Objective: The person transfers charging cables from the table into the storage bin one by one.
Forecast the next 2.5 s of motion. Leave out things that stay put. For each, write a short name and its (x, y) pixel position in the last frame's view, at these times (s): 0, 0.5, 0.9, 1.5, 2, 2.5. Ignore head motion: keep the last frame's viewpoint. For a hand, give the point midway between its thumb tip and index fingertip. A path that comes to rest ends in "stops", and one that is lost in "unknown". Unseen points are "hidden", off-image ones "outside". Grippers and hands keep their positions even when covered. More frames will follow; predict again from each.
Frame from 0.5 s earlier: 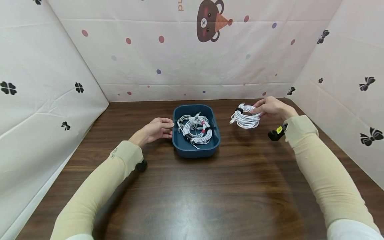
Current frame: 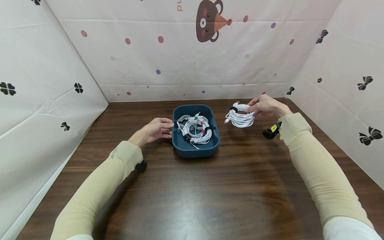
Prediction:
coiled white charging cable with black strap: (241, 115) (237, 114) (233, 114) (226, 114) (221, 113) (215, 114)
right hand: (248, 110) (243, 108) (240, 108) (232, 107) (226, 106) (220, 107)

